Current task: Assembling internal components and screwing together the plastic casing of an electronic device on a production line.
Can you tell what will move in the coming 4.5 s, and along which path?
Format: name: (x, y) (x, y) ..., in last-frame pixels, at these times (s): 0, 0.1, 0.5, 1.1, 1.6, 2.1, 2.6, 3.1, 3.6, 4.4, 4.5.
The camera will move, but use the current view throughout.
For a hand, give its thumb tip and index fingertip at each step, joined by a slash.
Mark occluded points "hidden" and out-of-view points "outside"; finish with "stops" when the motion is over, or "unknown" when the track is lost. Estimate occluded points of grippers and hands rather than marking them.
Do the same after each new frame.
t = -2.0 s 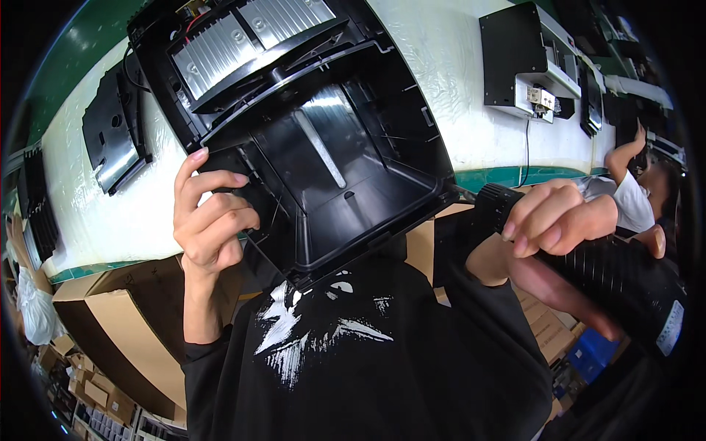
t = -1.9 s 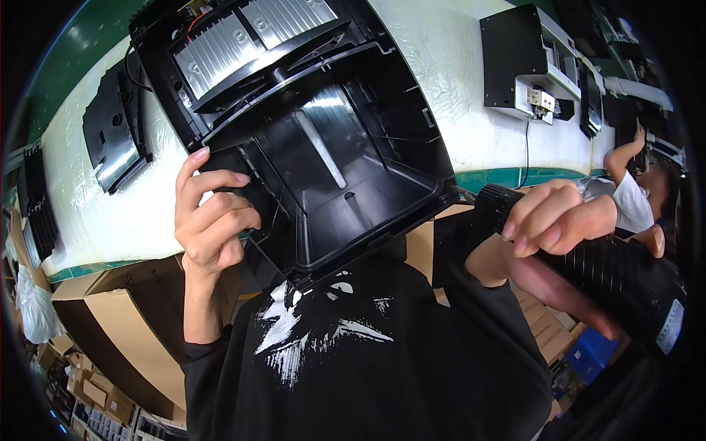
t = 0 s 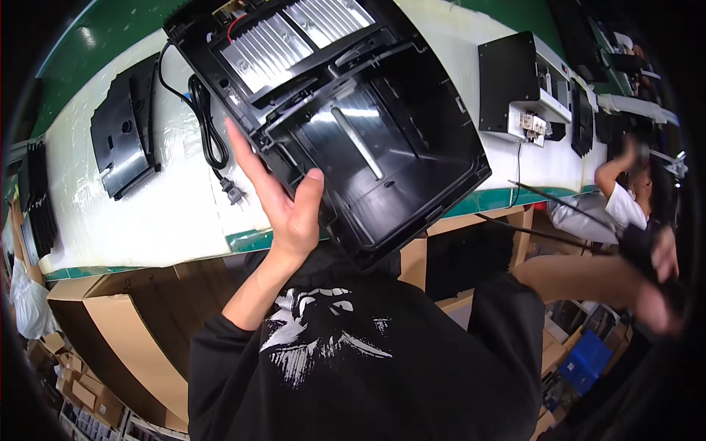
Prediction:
black plastic device casing: (329, 101) (335, 104) (342, 106) (336, 110) (334, 111) (336, 105) (326, 105) (306, 113) (308, 117) (201, 123) outside
black electric screwdriver: hidden (645, 322) (597, 363) (478, 359) (451, 359) (441, 350) (483, 388) (591, 188) (532, 158) (539, 161) (539, 161)
left hand: (320, 172)/(233, 120) (321, 171)/(238, 114) (324, 168)/(250, 114) (322, 172)/(248, 118) (323, 172)/(251, 114) (319, 172)/(251, 118) (315, 169)/(241, 111) (250, 184)/(199, 118) (239, 139)/(203, 114) (199, 68)/(180, 48) (147, 4)/outside

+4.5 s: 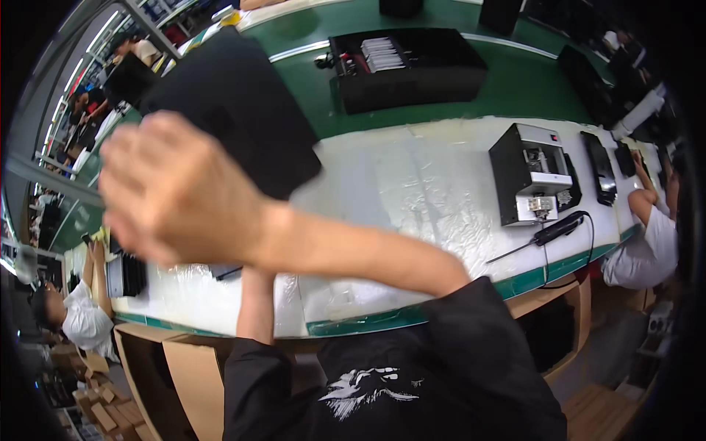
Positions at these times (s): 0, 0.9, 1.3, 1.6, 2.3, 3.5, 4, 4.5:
black plastic device casing: (237, 110) (217, 59) (242, 67) stops
left hand: (237, 152)/(242, 137) (219, 88)/(256, 73) (333, 193)/(346, 175) (337, 195)/(349, 176) (316, 195)/(325, 173) (475, 262)/(487, 259) (549, 264)/(572, 248) (548, 269)/(572, 248)
right hand: (116, 220)/(121, 188) (355, 253)/(354, 237) (355, 251)/(352, 231) (358, 199)/(357, 190) (446, 282)/(454, 271) (451, 294)/(458, 280) (506, 335)/(517, 341) (490, 358)/(500, 376)

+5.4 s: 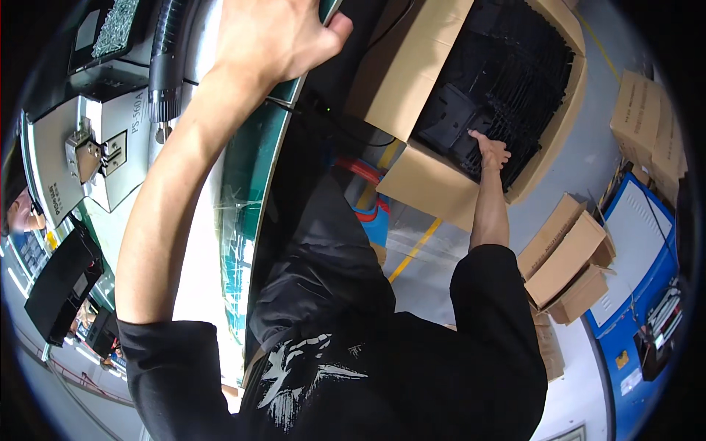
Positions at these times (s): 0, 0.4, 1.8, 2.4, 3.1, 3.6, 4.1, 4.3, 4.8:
left hand: (333, 12)/outside (350, 4)/outside (345, 3)/outside unknown
right hand: (473, 131)/(501, 148) (479, 136)/(495, 149) (479, 141)/(509, 147) (472, 128)/(497, 143) (472, 132)/(508, 140) (469, 132)/(506, 138) (469, 131)/(498, 135) (467, 127)/(497, 132) (476, 124)/(494, 138)

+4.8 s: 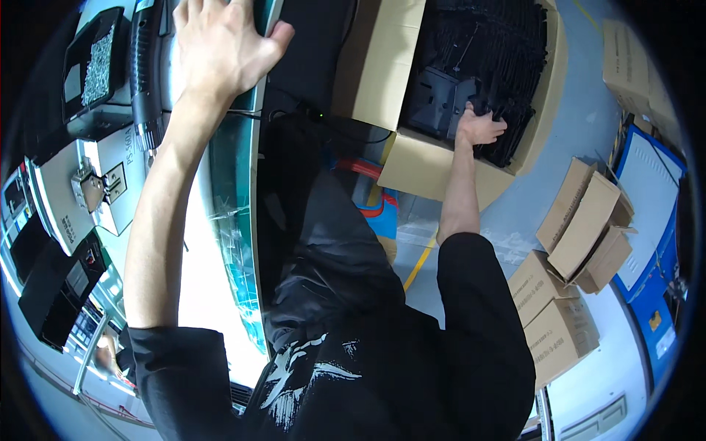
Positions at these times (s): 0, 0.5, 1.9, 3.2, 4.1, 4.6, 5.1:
stack of black plastic panels: (488, 104) (484, 105) (484, 96) (479, 191) (195, 315) (195, 322) (194, 330)
left hand: (276, 24)/outside (277, 21)/outside (259, 30)/outside (297, 15)/outside (188, 341)/(186, 323) (190, 341)/(183, 323) (198, 356)/(190, 340)
right hand: (466, 103)/(487, 114) (458, 109)/(491, 110) (461, 100)/(480, 114) (540, 226)/(529, 193) (168, 293)/(174, 286) (170, 314)/(172, 294) (156, 306)/(150, 279)

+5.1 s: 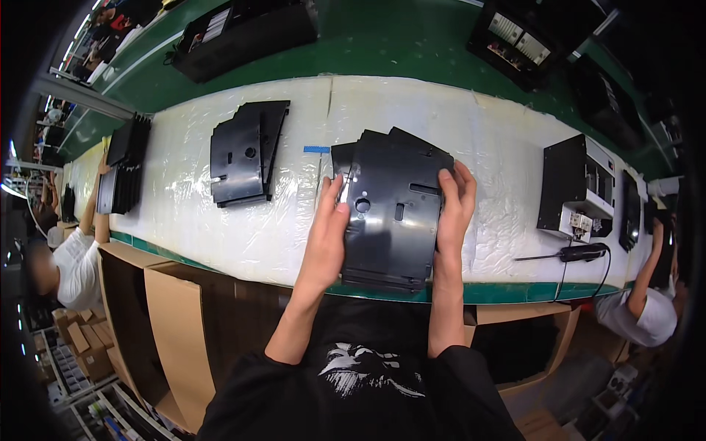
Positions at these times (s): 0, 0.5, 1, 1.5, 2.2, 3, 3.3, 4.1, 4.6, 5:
stack of black plastic panels: (392, 209) (400, 206) (397, 208) (396, 204) (413, 198) (398, 241) (401, 244) (406, 241) (403, 246) (393, 246)
left hand: (345, 205)/(341, 178) (363, 192)/(357, 159) (346, 204)/(347, 179) (367, 198)/(351, 171) (367, 260)/(331, 176) (368, 291)/(332, 229) (371, 289)/(353, 252) (374, 288)/(353, 256) (373, 304)/(354, 262) (339, 301)/(309, 204)
right hand: (445, 173)/(453, 163) (444, 192)/(450, 162) (455, 216)/(446, 191) (423, 211)/(435, 183) (408, 265)/(427, 209) (413, 274)/(455, 214) (417, 271)/(455, 220) (427, 267)/(450, 242) (421, 273)/(450, 210) (414, 263)/(437, 205)

